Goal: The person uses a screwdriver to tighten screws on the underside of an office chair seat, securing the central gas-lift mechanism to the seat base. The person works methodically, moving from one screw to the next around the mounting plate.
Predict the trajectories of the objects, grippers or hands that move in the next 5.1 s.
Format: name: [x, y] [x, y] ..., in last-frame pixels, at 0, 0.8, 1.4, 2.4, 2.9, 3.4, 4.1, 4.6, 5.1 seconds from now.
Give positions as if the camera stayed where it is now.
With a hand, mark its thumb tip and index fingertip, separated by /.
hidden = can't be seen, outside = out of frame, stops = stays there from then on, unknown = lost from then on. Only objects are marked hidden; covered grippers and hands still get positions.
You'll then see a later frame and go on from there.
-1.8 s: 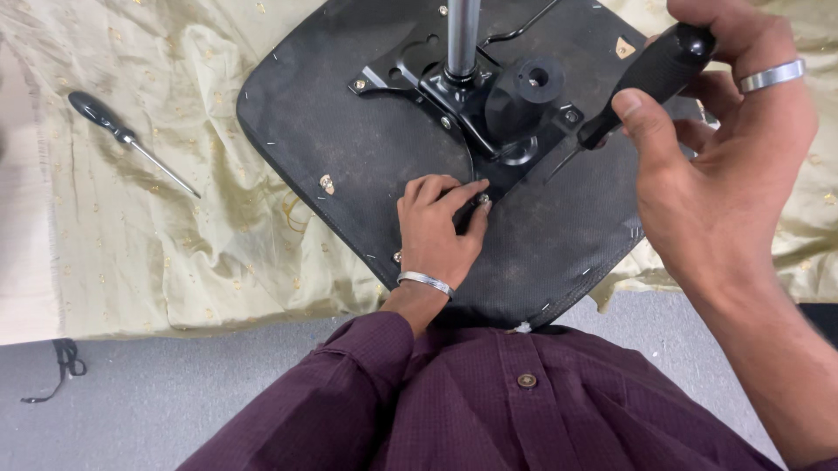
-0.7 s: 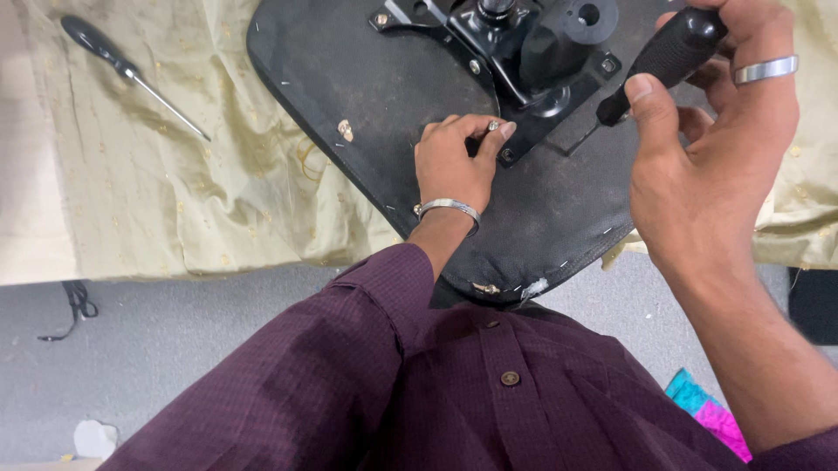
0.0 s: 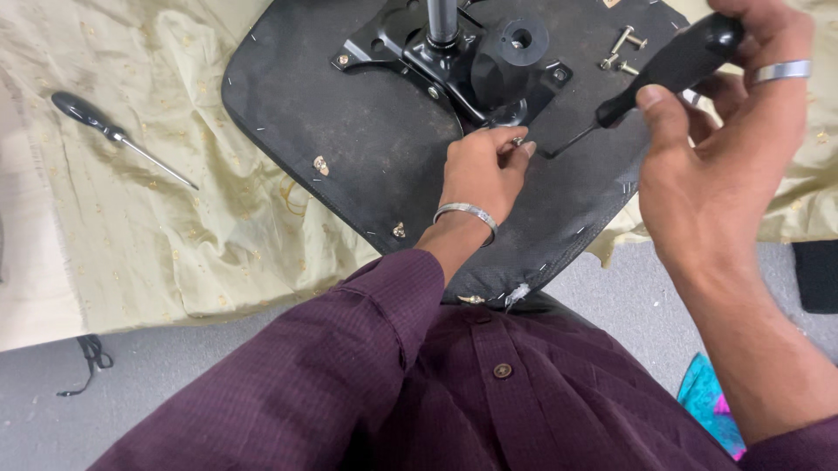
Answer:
black-handled screwdriver: [659, 79] [759, 68] [776, 35] outside outside outside outside outside outside
left hand: [532, 149]/[525, 132] [551, 116]/[541, 97] [575, 122]/[559, 110] [544, 33]/[534, 47] outside outside outside stops
right hand: [653, 115]/[709, 40] [738, 89]/[834, 5] [766, 61]/outside outside outside outside outside outside outside

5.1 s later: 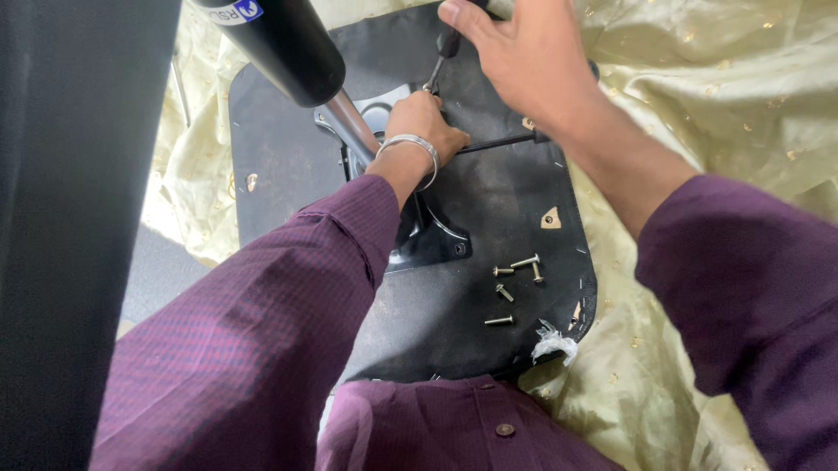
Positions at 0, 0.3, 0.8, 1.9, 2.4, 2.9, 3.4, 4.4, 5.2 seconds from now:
black-handled screwdriver: [449, 39] [461, 38] [477, 25] [487, 66] [477, 69] [468, 55] [456, 60] [445, 43] [438, 30]
silver screw: [428, 89] [427, 87] hidden hidden hidden [422, 103] [414, 95] [414, 95] [415, 72]
left hand: [472, 139]/[440, 117] [468, 137]/[441, 117] [467, 80]/[464, 81] [448, 72]/[470, 78] [438, 71]/[460, 79] [474, 164]/[409, 120] [394, 175]/[390, 170] [396, 48]/[405, 32] [369, 105]/[401, 74]
right hand: [456, 15]/outside [456, 11]/outside outside [491, 51]/[521, 17] [481, 73]/[488, 33] [480, 45]/[505, 33] [467, 32]/[510, 37] [450, 12]/[491, 29] outside/[470, 6]

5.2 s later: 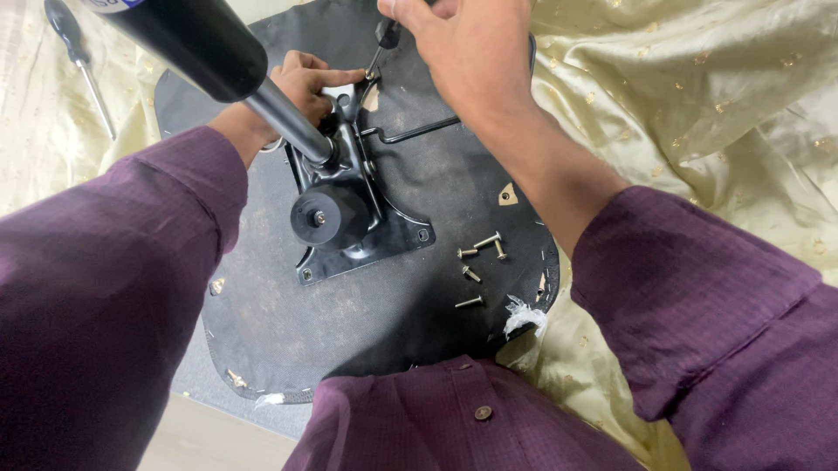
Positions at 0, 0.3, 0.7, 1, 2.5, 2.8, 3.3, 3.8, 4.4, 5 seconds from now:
black-handled screwdriver: [388, 33] [392, 27] [387, 28] [392, 28] outside [406, 10] outside outside outside outside
left hand: [330, 109]/[360, 77] [330, 111]/[358, 76] [331, 110]/[361, 78] [333, 114]/[362, 75] [328, 108]/[357, 68] [334, 108]/[354, 71] [345, 103]/[354, 65] stops
right hand: [392, 2]/[417, 9] outside outside/[416, 27] outside outside outside outside outside outside outside

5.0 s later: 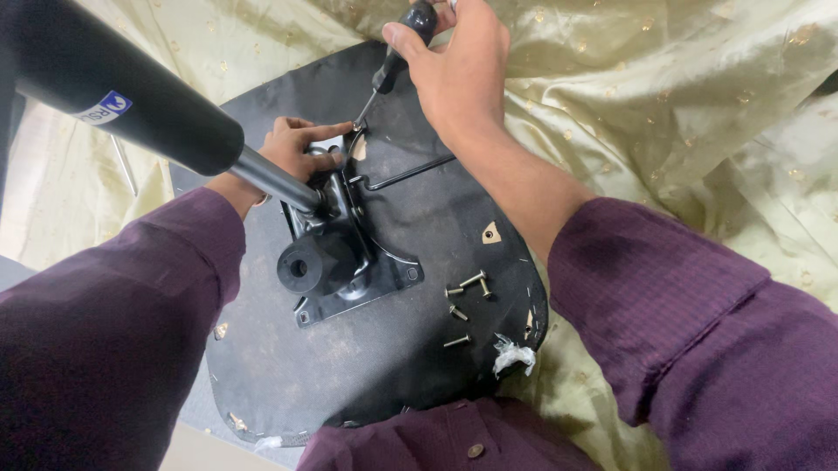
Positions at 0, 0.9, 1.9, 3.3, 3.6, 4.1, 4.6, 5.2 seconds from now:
black-handled screwdriver: [392, 68] [359, 55] [365, 57] [355, 61] [350, 101] [363, 128] [405, 75] [397, 75]
right hand: [391, 28]/[422, 8] [342, 8]/outside [356, 16]/outside [349, 36]/outside [363, 76]/[350, 34] [385, 131]/[383, 107] [417, 29]/[438, 10] [398, 32]/[426, 19]

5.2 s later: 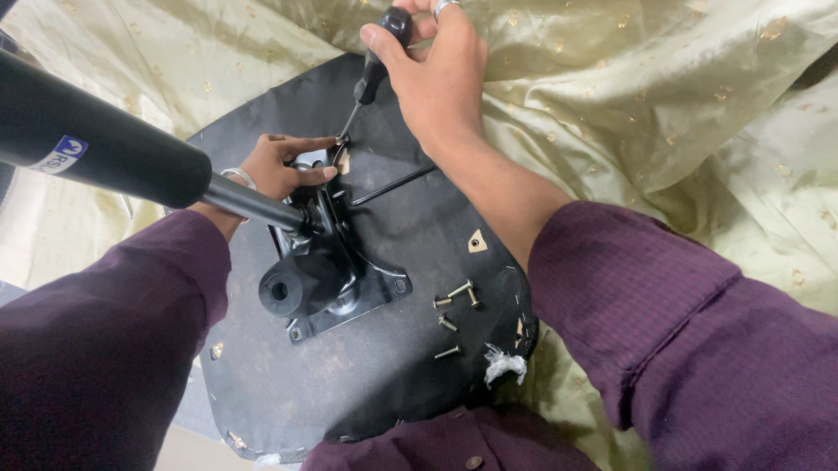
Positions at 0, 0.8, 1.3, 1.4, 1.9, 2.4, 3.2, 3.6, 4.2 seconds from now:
black-handled screwdriver: [372, 76] [374, 82] [339, 94] [343, 88] [341, 81] [332, 109] [378, 89] [372, 62] [358, 69]
left hand: [334, 177]/[334, 141] [331, 177]/[329, 143] [330, 181]/[331, 147] [330, 181]/[330, 146] [332, 182]/[329, 144] [331, 181]/[329, 145] [333, 165]/[338, 127] stops
right hand: [368, 29]/[398, 12] [368, 29]/[410, 29] [315, 54]/[355, 37] [321, 46]/[358, 25] [337, 47]/[348, 18] [353, 83]/[337, 42] [387, 28]/[420, 29] [377, 6]/[397, 33] [353, 15]/[375, 19]

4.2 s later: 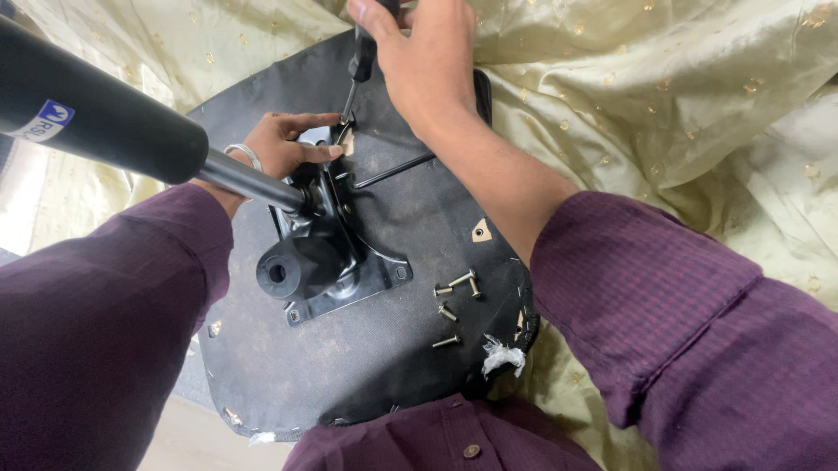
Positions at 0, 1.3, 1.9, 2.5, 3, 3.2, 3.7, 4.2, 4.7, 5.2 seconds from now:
black-handled screwdriver: [363, 55] [319, 54] [340, 55] [338, 52] [338, 45] [329, 48] [331, 57] [331, 62] [325, 58] [367, 61]
silver screw: [346, 119] [329, 138] [341, 130] [340, 129] [339, 124] [336, 128] [334, 126] [334, 129] [338, 130] [347, 134]
left hand: [336, 155]/[338, 117] [329, 169]/[331, 134] [338, 159]/[341, 125] [339, 157]/[339, 125] [341, 154]/[337, 120] [339, 158]/[336, 126] [336, 157]/[333, 125] [335, 157]/[334, 128] [337, 159]/[335, 133] [340, 166]/[318, 118]
right hand: [358, 1]/[379, 6] [304, 26]/outside [332, 25]/outside [329, 29]/outside [321, 15]/outside [319, 27]/outside [308, 28]/outside [325, 27]/outside [314, 39]/[295, 2] [390, 73]/[391, 35]

